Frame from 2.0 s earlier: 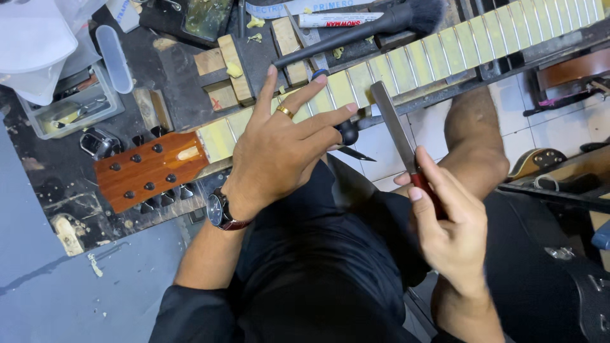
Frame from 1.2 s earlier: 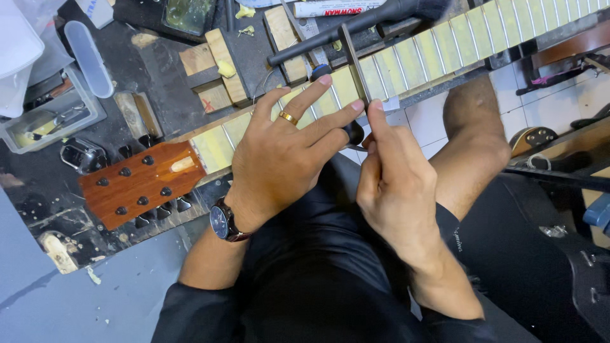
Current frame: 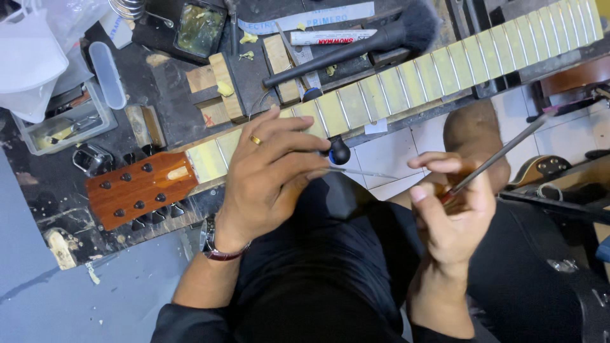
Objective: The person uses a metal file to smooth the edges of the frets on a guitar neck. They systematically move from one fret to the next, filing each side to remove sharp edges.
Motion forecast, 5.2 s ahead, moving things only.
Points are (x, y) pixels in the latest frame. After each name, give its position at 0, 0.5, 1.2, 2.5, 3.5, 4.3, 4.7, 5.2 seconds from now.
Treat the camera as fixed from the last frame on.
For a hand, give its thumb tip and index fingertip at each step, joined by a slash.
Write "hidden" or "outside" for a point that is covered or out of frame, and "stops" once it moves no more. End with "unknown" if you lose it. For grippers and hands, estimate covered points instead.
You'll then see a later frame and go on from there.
metal file with red handle: (486, 165) (492, 159) (427, 141) (419, 87) (409, 106) (422, 126) (413, 85) (394, 55)
thin flat metal fret rocker: (364, 172) (408, 148) (390, 148) (379, 102) (376, 106) (383, 120) (378, 98) (367, 74)
left hand: (322, 164)/(327, 164) (339, 150)/(335, 122) (338, 142)/(338, 117) (353, 110)/(355, 114) (337, 113)/(359, 112) (350, 126)/(365, 127) (350, 109)/(358, 106) (329, 92)/(348, 79)
right hand: (416, 186)/(434, 173) (432, 169)/(436, 170) (383, 139)/(393, 128) (414, 93)/(411, 90) (411, 99)/(409, 98) (419, 106)/(415, 109) (416, 94)/(411, 93) (411, 82)/(398, 70)

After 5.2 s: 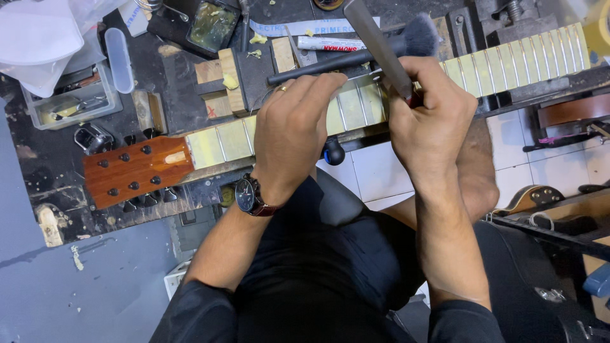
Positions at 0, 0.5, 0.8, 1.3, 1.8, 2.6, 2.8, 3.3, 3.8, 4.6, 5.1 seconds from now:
metal file with red handle: (389, 61) (382, 74) (415, 57) (406, 63) (374, 97) (373, 106) (381, 127) (384, 139) (389, 144) stops
thin flat metal fret rocker: (362, 76) (360, 78) (385, 70) (383, 69) (348, 99) (343, 105) (344, 123) (351, 126) stops
left hand: (325, 90)/(344, 78) (332, 90)/(341, 88) (347, 79)/(360, 80) (358, 79)/(363, 82) (313, 105)/(325, 106) (317, 110)/(320, 112) (315, 126)/(322, 129) (318, 129)/(326, 131) (315, 131)/(329, 133) (321, 133)/(328, 136) (322, 131)/(328, 136)
right hand: (403, 89)/(392, 75) (401, 89)/(389, 84) (422, 80)/(411, 72) (422, 74)/(411, 80) (394, 113)/(377, 97) (382, 106)/(373, 102) (397, 129)/(377, 117) (386, 122)/(376, 119) (390, 126)/(378, 123) (384, 125)/(379, 124) (391, 125)/(380, 123)

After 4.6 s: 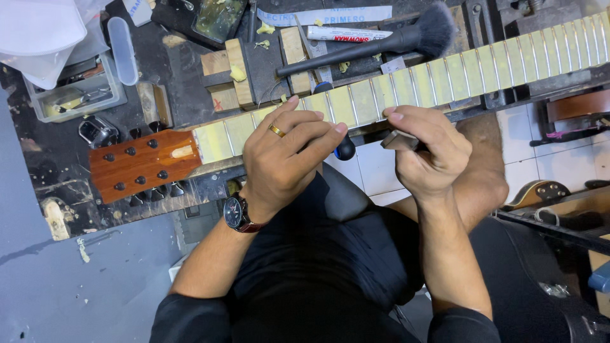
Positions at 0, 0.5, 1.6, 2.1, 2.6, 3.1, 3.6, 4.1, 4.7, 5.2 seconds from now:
metal file with red handle: (403, 142) (405, 140) (380, 62) (379, 65) (381, 72) (382, 81) (381, 85) (380, 89) (377, 86) (386, 98)
thin flat metal fret rocker: (366, 124) (366, 123) (356, 79) (355, 80) (357, 84) (358, 88) (357, 90) (356, 90) (355, 90) (358, 102)
left hand: (334, 129)/(341, 132) (335, 127)/(342, 132) (313, 91)/(334, 83) (320, 91)/(332, 89) (322, 101)/(337, 94) (321, 103)/(340, 97) (321, 105)/(338, 100) (321, 106)/(338, 98) (321, 106)/(338, 98) (322, 113)/(338, 109)
right hand: (397, 121)/(393, 120) (404, 121)/(394, 118) (404, 94)/(384, 76) (399, 91)/(383, 77) (397, 84)/(383, 81) (401, 93)/(384, 89) (402, 97)/(380, 89) (400, 96)/(379, 92) (398, 94)/(381, 92) (398, 99)/(382, 98)

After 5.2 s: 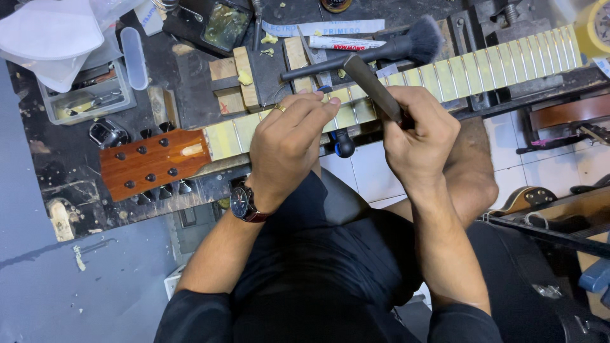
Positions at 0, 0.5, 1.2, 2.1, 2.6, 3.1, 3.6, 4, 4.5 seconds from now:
metal file with red handle: (381, 96) (382, 97) (387, 114) (392, 126) (393, 129) (400, 131) (388, 167) (373, 169) (364, 129)
thin flat metal fret rocker: (356, 100) (356, 99) (356, 110) (359, 120) (360, 121) (364, 129) (347, 149) hidden hidden
left hand: (324, 111)/(339, 106) (324, 111)/(339, 104) (335, 118)/(343, 113) (337, 124)/(346, 121) (337, 126)/(347, 122) (340, 127)/(344, 123) (331, 137)/(320, 151) (332, 132)/(321, 148) (337, 126)/(321, 142)
right hand: (393, 98)/(378, 96) (390, 94)/(381, 97) (390, 105)/(382, 106) (389, 111)/(386, 110) (389, 113)/(386, 111) (385, 127)/(389, 124) (390, 197)/(401, 169) (381, 204)/(383, 177) (378, 175)/(373, 140)

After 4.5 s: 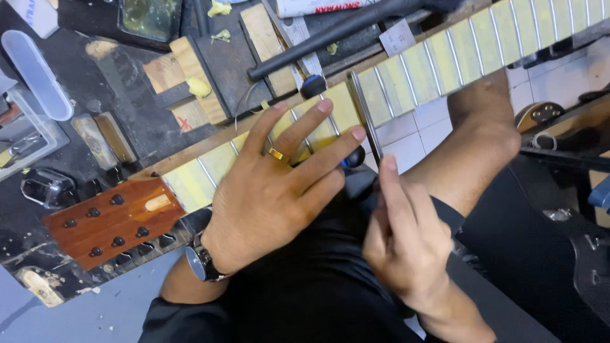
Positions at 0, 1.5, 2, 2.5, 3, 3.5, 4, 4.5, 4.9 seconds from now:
metal file with red handle: (374, 143) (404, 186) (371, 130) (485, 134) (434, 153) (442, 163) (444, 167) (442, 173) (442, 172)
thin flat metal fret rocker: hidden (360, 179) (370, 167) (383, 152) (379, 139) stops
left hand: (340, 159)/(323, 183) (336, 167)/(327, 186) (333, 163)/(329, 179) (331, 156)/(343, 163) (340, 148)/(349, 153) stops
right hand: (398, 199)/(388, 161) (415, 226)/(421, 197) (395, 189)/(390, 154) (406, 134)/(420, 114) (408, 118)/(411, 117) (406, 125)/(412, 121) (406, 123)/(412, 120) (408, 133)/(411, 123) (406, 134)/(411, 123)

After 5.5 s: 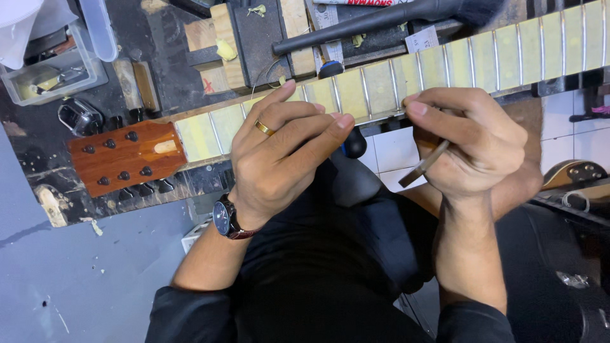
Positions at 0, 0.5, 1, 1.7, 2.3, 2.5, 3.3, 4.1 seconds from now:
metal file with red handle: (428, 163) (425, 145) (420, 134) (418, 131) (413, 135) (412, 126) (408, 117) (406, 113)
thin flat metal fret rocker: (379, 117) (378, 115) (375, 111) (376, 112) (378, 107) (375, 106) (370, 106) (369, 104)
left hand: (344, 121)/(347, 125) (341, 121)/(345, 122) (334, 120)/(346, 117) (326, 116)/(344, 116) (326, 113)/(348, 110) (334, 110)/(345, 113) (333, 109)/(346, 109) (333, 105)/(347, 104)
right hand: (411, 117)/(414, 111) (437, 132)/(416, 102) (430, 109)/(414, 98) (418, 103)/(413, 99) (435, 103)/(415, 96) (435, 102)/(414, 91) (437, 107)/(414, 93) (442, 111)/(414, 88)

